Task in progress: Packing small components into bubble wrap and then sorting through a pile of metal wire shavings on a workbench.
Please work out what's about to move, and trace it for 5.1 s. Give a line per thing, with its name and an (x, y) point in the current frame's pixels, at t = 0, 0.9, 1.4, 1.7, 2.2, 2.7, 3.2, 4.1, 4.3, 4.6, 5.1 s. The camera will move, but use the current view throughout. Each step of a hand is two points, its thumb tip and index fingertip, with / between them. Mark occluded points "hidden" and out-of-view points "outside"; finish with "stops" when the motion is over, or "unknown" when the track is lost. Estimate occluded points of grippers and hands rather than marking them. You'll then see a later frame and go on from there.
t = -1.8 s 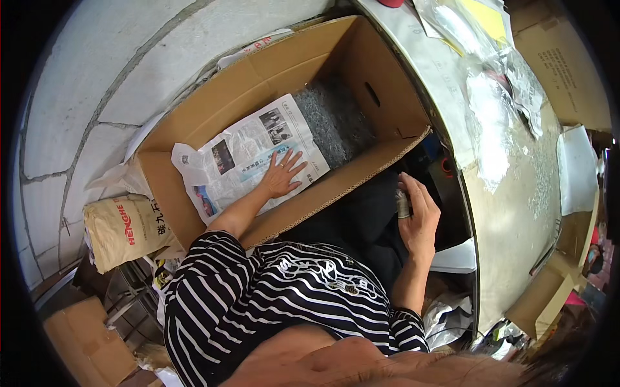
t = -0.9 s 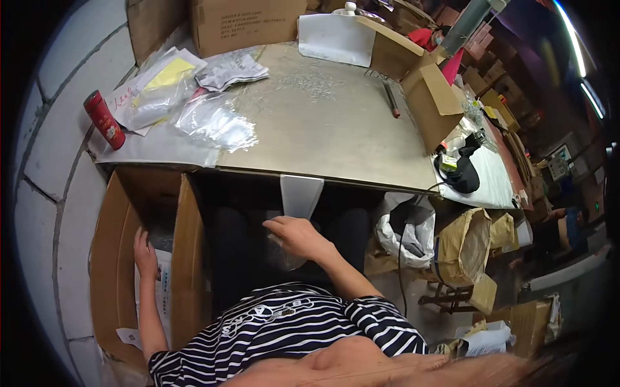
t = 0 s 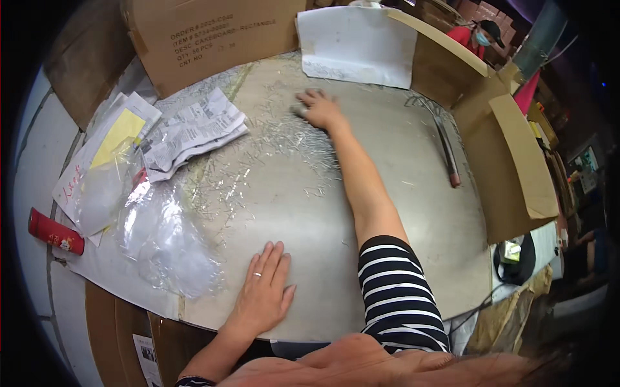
pile of small metal wire pieces: (305, 143) (339, 213) (329, 217) (316, 220) (319, 240) (328, 247) (328, 247) (328, 247) (328, 247) (323, 232) (317, 204)
small clear plastic bag: hidden hidden hidden hidden (229, 290) (302, 370) (302, 375) (307, 371) (304, 363) (304, 359) (301, 358)
left hand: (292, 287)/(289, 255) (277, 255)/(278, 232) (259, 354)/(268, 351) (225, 308)/(207, 288) (223, 300)/(225, 302) (285, 357)/(286, 359) (292, 363)/(293, 360) (291, 366)/(284, 362) (291, 355)/(284, 340) (290, 347)/(288, 341) (259, 330)/(286, 350)
right hand: (307, 107)/(313, 93) (321, 240)/(334, 218) (341, 266)/(348, 235) (346, 278)/(341, 254) (345, 301)/(339, 283) (313, 364)/(308, 344) (311, 361)/(310, 355) (320, 362)/(317, 356) (370, 308)/(368, 294) (338, 281)/(338, 254) (324, 345)/(320, 332)

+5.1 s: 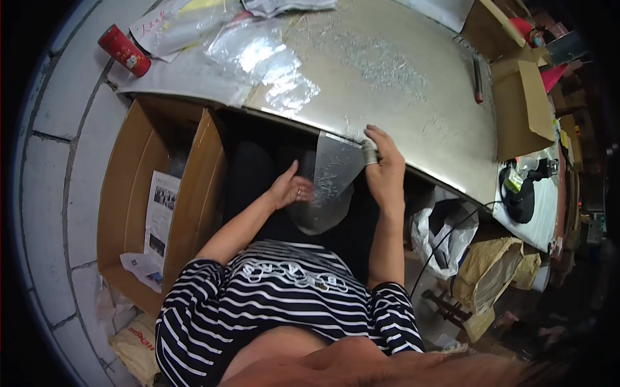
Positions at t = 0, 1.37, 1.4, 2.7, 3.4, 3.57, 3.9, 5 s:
newspaper sheet: (159, 223) (159, 223) (159, 223) (159, 223) (159, 223) (159, 223) (159, 223) (172, 233)
small clear plastic bag: (322, 201) (319, 207) (319, 206) (454, 168) (230, 196) (179, 205) (159, 202) hidden
left hand: (293, 163)/(311, 188) (320, 210)/(325, 197) (319, 211)/(325, 197) (315, 186)/(323, 189) (208, 215)/(203, 193) (182, 218)/(176, 191) (161, 218)/(159, 211) (143, 219)/(142, 210)
right hand: (367, 146)/(367, 132) (335, 206)/(324, 191) (335, 204)/(325, 188) (464, 171)/(466, 161) (246, 187)/(237, 183) (193, 202)/(177, 199) (170, 204)/(156, 200) (247, 205)/(235, 197)

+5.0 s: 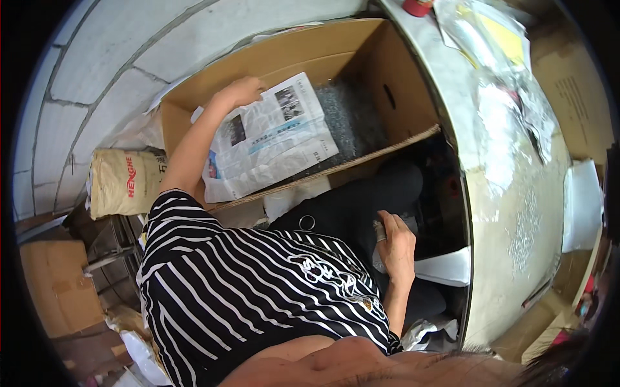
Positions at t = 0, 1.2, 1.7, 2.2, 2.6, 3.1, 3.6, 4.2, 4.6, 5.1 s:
newspaper sheet: (265, 138) (278, 127) stops
pile of small metal wire pieces: (524, 232) (533, 243) (519, 253) (519, 253) (519, 253) (524, 240) (523, 225) stops
small clear plastic bag: hidden (483, 212) (443, 273) (418, 280) (389, 264) (417, 265) (413, 264) (415, 275) (403, 268) (408, 278)
left hand: (257, 102)/(263, 93) (461, 212)/(472, 213) (461, 263)/(462, 261) (431, 267)/(430, 267) (395, 258)/(396, 251) (423, 252)/(434, 243) (432, 239)/(428, 254) (406, 269)/(415, 264) (395, 267)/(406, 261) (403, 276)/(411, 272)
right hand: (384, 228)/(384, 213) (494, 261)/(504, 252) (454, 270)/(450, 270) (433, 274)/(443, 265) (396, 272)/(398, 267) (488, 264)/(499, 252) (480, 263)/(491, 253) (438, 293)/(448, 286) (413, 278)/(419, 266) (422, 285)/(430, 275)

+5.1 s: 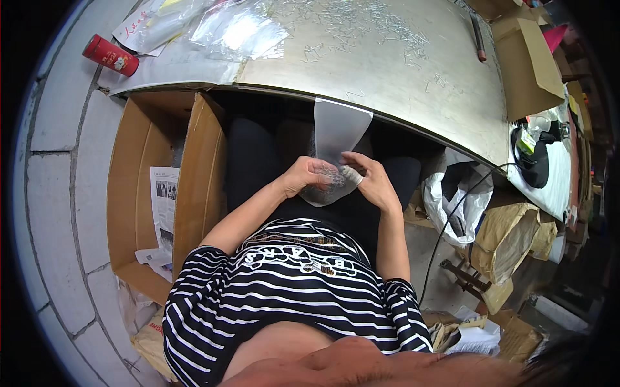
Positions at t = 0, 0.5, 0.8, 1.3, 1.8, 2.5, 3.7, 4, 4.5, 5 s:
pile of small metal wire pieces: (373, 24) (373, 24) (373, 24) (373, 24) (373, 26) (360, 23) (367, 33) stops
small clear plastic bag: (331, 180) (337, 173) (429, 146) (504, 132) stops
small clear plastic bag: hidden hidden hidden hidden hidden hidden (308, 140) (307, 163) (304, 175) (321, 145)
left hand: (328, 183)/(336, 172) (344, 165)/(347, 165) (333, 153)/(347, 161) (344, 160)/(352, 162) (276, 77)/(268, 55) (283, 67)/(281, 58) (294, 95)/(298, 110) (273, 99)/(289, 101) (276, 120)/(288, 125) (281, 143)/(314, 158)
right hand: (346, 169)/(346, 155) (348, 154)/(349, 152) (432, 119)/(433, 127) (513, 143)/(512, 139) (425, 57)/(422, 34) (386, 73)/(385, 51) (321, 130)/(319, 123) (323, 143)/(321, 143) (322, 154)/(319, 154) (346, 147)/(337, 148)

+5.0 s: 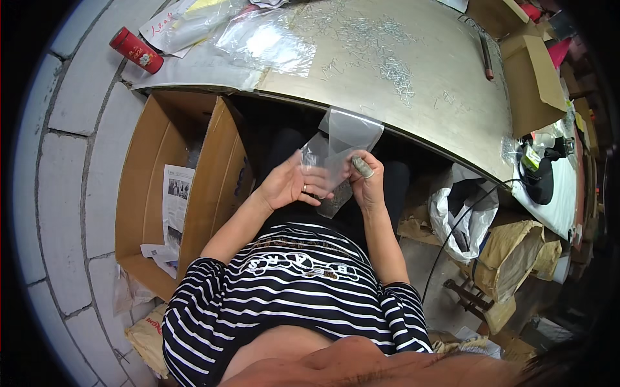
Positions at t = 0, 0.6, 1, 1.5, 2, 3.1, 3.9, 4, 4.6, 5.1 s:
pile of small metal wire pieces: (380, 50) (380, 50) (380, 50) (380, 50) (375, 34) (367, 36) stops
small clear plastic bag: (334, 155) (308, 155) (324, 178) (327, 203) (344, 175) (337, 191) (352, 171) (352, 167) (474, 162) (510, 145)
small clear plastic bag: hidden hidden hidden hidden hidden hidden hidden (330, 192) (324, 179) (332, 159)
left hand: (297, 150)/(327, 167) (301, 133)/(305, 145) (326, 158)/(327, 169) (322, 192)/(319, 190) (336, 159)/(333, 151) (337, 187)/(346, 178) (340, 174)/(347, 168) (341, 177)/(345, 174) (324, 164)/(326, 168) (322, 141)/(327, 145)
right hand: (357, 158)/(349, 158) (341, 201)/(331, 195) (336, 168)/(337, 163) (339, 200)/(338, 197) (393, 82)/(391, 65) (352, 182)/(341, 171) (363, 159)/(362, 157) (368, 154)/(367, 154) (489, 142)/(488, 140) (515, 141)/(515, 137)

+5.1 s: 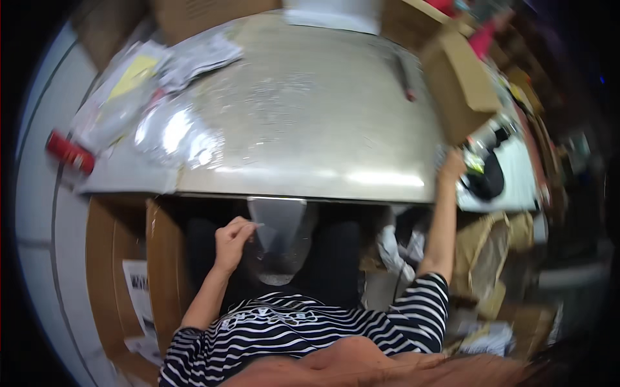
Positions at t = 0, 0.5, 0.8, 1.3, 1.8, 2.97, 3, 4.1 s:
pile of small metal wire pieces: (276, 99) (272, 93) (273, 151) (263, 97) stops
small clear plastic bag: (263, 242) (256, 239) (239, 250) (262, 253) (263, 283) (279, 259) (279, 258) (293, 240)
left hand: (249, 228)/(256, 230) (244, 223)/(253, 226) (238, 223)/(249, 228) (255, 237)/(258, 233) (268, 261)/(266, 261) (273, 252)/(284, 242) (276, 257)/(284, 243) (290, 260)/(290, 255)
right hand: (448, 152)/(448, 148) (271, 117)/(274, 97) (284, 167)/(281, 150) (267, 239)/(266, 232) (286, 267)/(284, 262) (309, 247)/(297, 235) (306, 247)/(295, 236) (302, 226)/(302, 228)

